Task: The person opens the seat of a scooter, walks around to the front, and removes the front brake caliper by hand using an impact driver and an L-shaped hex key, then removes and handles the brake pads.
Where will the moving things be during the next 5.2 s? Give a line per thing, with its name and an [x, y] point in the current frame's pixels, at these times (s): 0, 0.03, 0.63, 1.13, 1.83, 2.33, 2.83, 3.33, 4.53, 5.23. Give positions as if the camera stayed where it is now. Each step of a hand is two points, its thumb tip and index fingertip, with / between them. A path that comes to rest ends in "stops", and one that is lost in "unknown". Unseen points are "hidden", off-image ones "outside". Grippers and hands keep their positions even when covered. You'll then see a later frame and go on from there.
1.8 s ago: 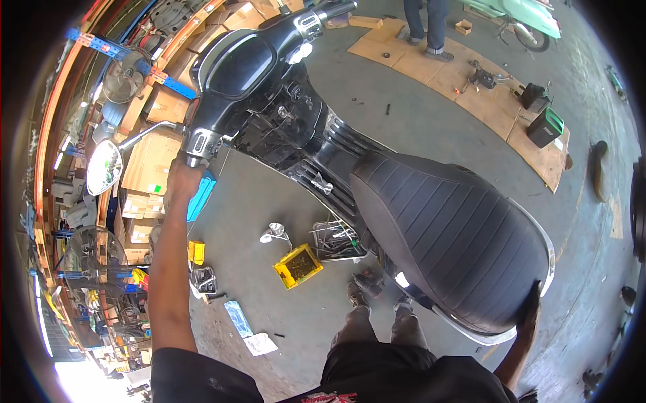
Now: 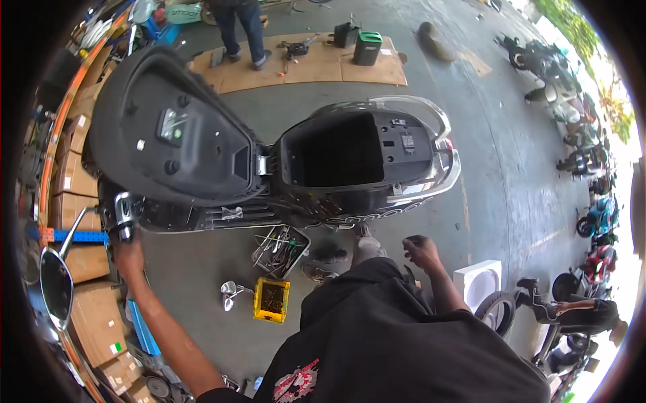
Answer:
black scooter seat: [177, 131] [177, 131] [177, 131] [177, 131] [177, 131] [177, 131] [177, 131] [177, 131] [177, 131] [354, 83]
black Smoot scooter: [278, 186] [278, 186] [267, 192] [268, 195] [268, 191] [266, 190] [267, 190] [281, 186] [267, 190] [277, 180]
left hand: [137, 224]/[117, 225] [137, 224]/[117, 224] [121, 249]/[104, 249] [121, 252]/[104, 252] [114, 250]/[96, 255] [111, 252]/[101, 257] [114, 251]/[104, 256] [132, 240]/[121, 249] [126, 254]/[112, 260] [394, 121]/[411, 72]
right hand: [404, 235]/[404, 236] [411, 238]/[410, 241] [443, 161]/[450, 155] [445, 156]/[449, 158] [445, 157]/[449, 157] [443, 155]/[448, 157] [444, 155]/[449, 157] [451, 159]/[454, 158] [440, 154]/[445, 155] [445, 157]/[448, 154]

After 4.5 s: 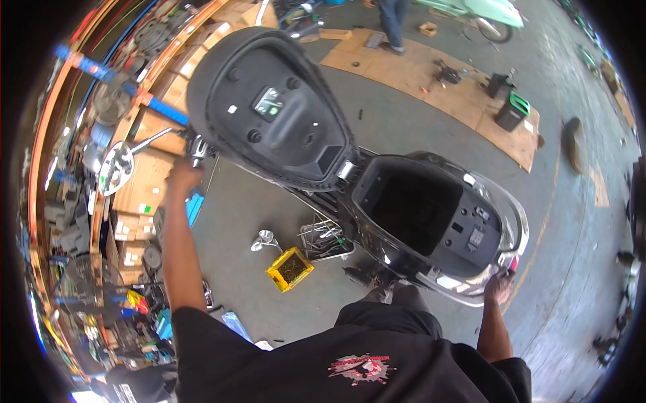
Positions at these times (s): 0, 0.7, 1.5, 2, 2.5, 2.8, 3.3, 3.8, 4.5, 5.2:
black scooter seat: [273, 111] [464, 161] [544, 252] [467, 221] [456, 219] [455, 216] [452, 216] [460, 221] [435, 208] [435, 213]
left hand: [201, 166]/[188, 162] [459, 222]/[507, 185] [564, 195]/[550, 168] [501, 261]/[506, 252] [489, 277]/[493, 263] [490, 275]/[496, 263] [490, 276]/[493, 263] [498, 268]/[508, 253] [304, 103]/[306, 114] [296, 107]/[298, 108]
right hand: [506, 267]/[511, 270] [507, 274]/[513, 272] [488, 362]/[482, 366] [495, 350]/[491, 353] [495, 338]/[491, 340] [482, 355]/[478, 359] [491, 349]/[487, 352] [494, 334]/[489, 336] [520, 253]/[529, 253] [535, 257]/[531, 258]

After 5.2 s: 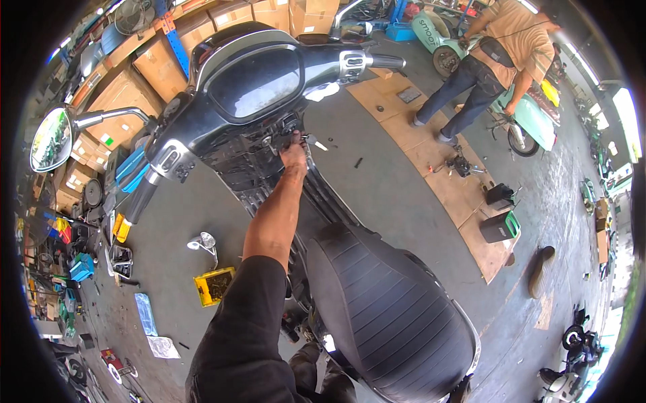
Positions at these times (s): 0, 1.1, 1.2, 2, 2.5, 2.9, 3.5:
black scooter seat: [389, 310] [294, 140] [283, 136] [412, 337] [397, 325] stops
black Smoot scooter: [328, 232] [328, 232] [328, 232] [328, 232] [328, 232] [328, 232] [327, 245]
left hand: [296, 130]/[298, 133] [228, 133]/[180, 74] [218, 131]/[172, 78] outside [355, 374]/[369, 363] [201, 313]/[189, 293] [181, 172]/[169, 159]
right hand: [465, 377]/[460, 374] [412, 356]/[415, 344] [414, 371]/[415, 363] [502, 380]/[498, 357] [531, 370]/[528, 362] [453, 350]/[453, 345] [471, 354]/[468, 353]

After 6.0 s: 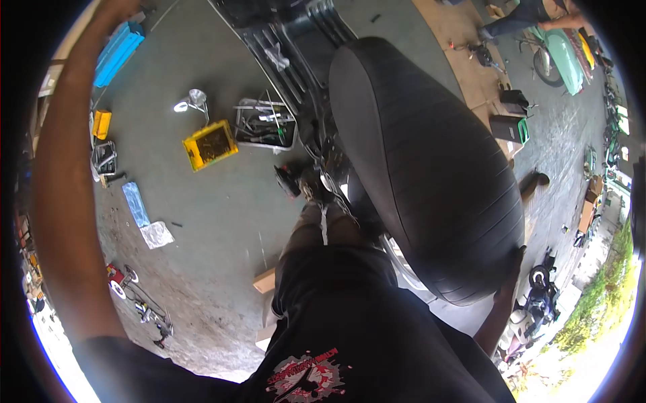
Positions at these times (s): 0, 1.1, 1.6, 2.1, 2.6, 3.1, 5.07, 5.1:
black Smoot scooter: [348, 121] [348, 95] [340, 87] [351, 99] [344, 76] [367, 100] stops
left hand: outside outside outside outside outside [252, 401]/[255, 399] [429, 176]/[410, 169] [426, 181]/[410, 172]
right hand: [520, 252]/[513, 244] [476, 248]/[464, 247] [473, 238]/[463, 242] [367, 272]/[374, 269] [247, 330]/[244, 327] [261, 327]/[260, 325] [221, 302]/[216, 296] [223, 302]/[218, 296]

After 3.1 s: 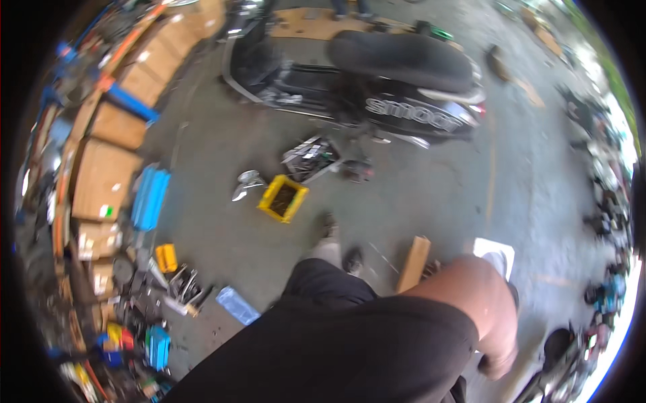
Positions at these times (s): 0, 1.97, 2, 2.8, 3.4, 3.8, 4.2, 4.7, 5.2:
left hand: [495, 346]/[495, 345] [398, 57]/[392, 70] [399, 58]/[393, 69] [434, 83]/[455, 79] [428, 103]/[437, 91] [250, 219]/[247, 219] [262, 260]/[261, 260] [356, 266]/[353, 231] [360, 291]/[385, 264]
right hand: [434, 285]/[432, 287] [381, 305]/[372, 307] [382, 303]/[374, 305] [388, 303]/[379, 306] [373, 296]/[366, 297] [410, 286]/[407, 288] [401, 304]/[397, 316] [360, 217]/[335, 215] [376, 281]/[373, 277]

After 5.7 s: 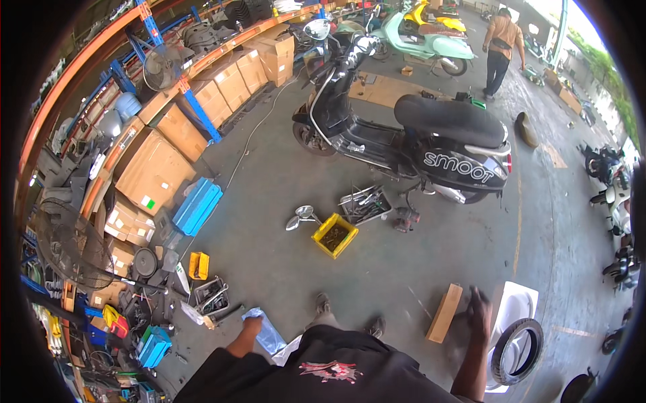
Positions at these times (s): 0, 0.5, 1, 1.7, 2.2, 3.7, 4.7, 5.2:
black Smoot scooter: [404, 141] [404, 141] [404, 141] [404, 141] [389, 128] [373, 108] [372, 95] [341, 88]
left hand: [262, 315]/[258, 320] [274, 314]/[278, 316] [264, 285]/[266, 288] [249, 270]/[253, 276] [229, 229]/[232, 230] [307, 75]/[310, 76] [362, 41]/[378, 38] [352, 56]/[354, 45]
right hand: [477, 285]/[471, 288] [406, 349]/[410, 351] [396, 334]/[398, 336] [398, 211]/[397, 217] [375, 74]/[377, 82] [368, 96]/[377, 96] [389, 112]/[400, 108] [338, 102]/[342, 107]

